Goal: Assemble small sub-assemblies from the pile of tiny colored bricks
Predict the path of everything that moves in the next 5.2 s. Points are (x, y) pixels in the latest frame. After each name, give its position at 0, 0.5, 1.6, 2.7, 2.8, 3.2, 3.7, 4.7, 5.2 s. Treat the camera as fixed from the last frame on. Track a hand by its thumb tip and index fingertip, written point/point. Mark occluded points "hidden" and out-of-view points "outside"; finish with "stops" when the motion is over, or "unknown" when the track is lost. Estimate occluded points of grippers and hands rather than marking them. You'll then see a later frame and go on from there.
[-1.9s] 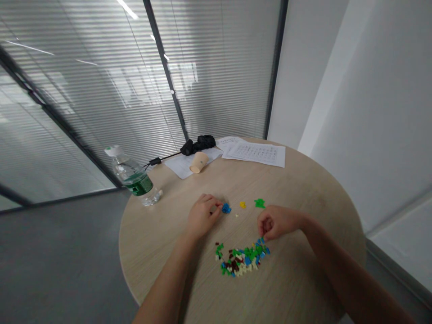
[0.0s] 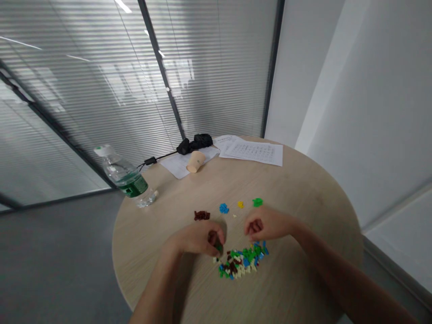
left hand: (217, 257)/(223, 248) (229, 256)/(232, 247) (226, 210)/(226, 219) (235, 216)/(229, 226) (233, 216)/(230, 224) (197, 206)/(198, 208) (199, 210)/(201, 213) (199, 209)/(201, 211) (214, 210)/(218, 210)
right hand: (249, 239)/(245, 237) (250, 262)/(247, 253) (227, 256)/(225, 259) (232, 216)/(233, 220) (233, 216)/(232, 219) (237, 213)/(233, 215) (238, 213)/(234, 216) (236, 220)/(232, 222) (233, 246)/(227, 248)

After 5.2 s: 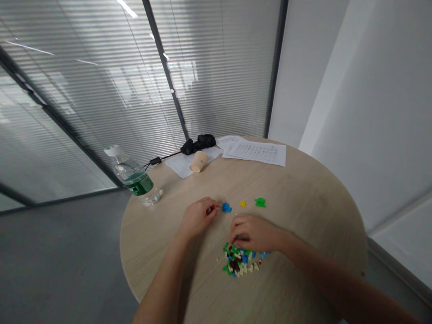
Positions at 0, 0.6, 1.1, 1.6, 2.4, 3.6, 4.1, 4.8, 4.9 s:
left hand: (217, 209)/(220, 209) (217, 209)/(221, 210) (217, 209)/(221, 210) (230, 222)/(227, 227) (223, 214)/(226, 216) (226, 238)/(231, 239) (238, 217)/(240, 218) (232, 217)/(237, 215) (232, 218)/(237, 216)
right hand: (235, 244)/(230, 246) (235, 241)/(231, 244) (233, 240)/(232, 242) (235, 222)/(234, 224) (265, 197)/(264, 201) (251, 203)/(250, 204) (235, 217)/(242, 214) (265, 201)/(263, 202) (265, 201)/(263, 203)

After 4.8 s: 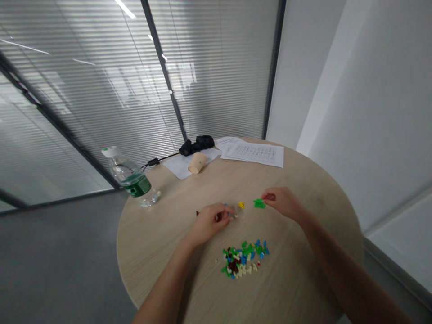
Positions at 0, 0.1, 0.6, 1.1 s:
left hand: (231, 218)/(235, 216) (231, 219)/(235, 217) (241, 235)/(244, 236) (245, 242)/(250, 245)

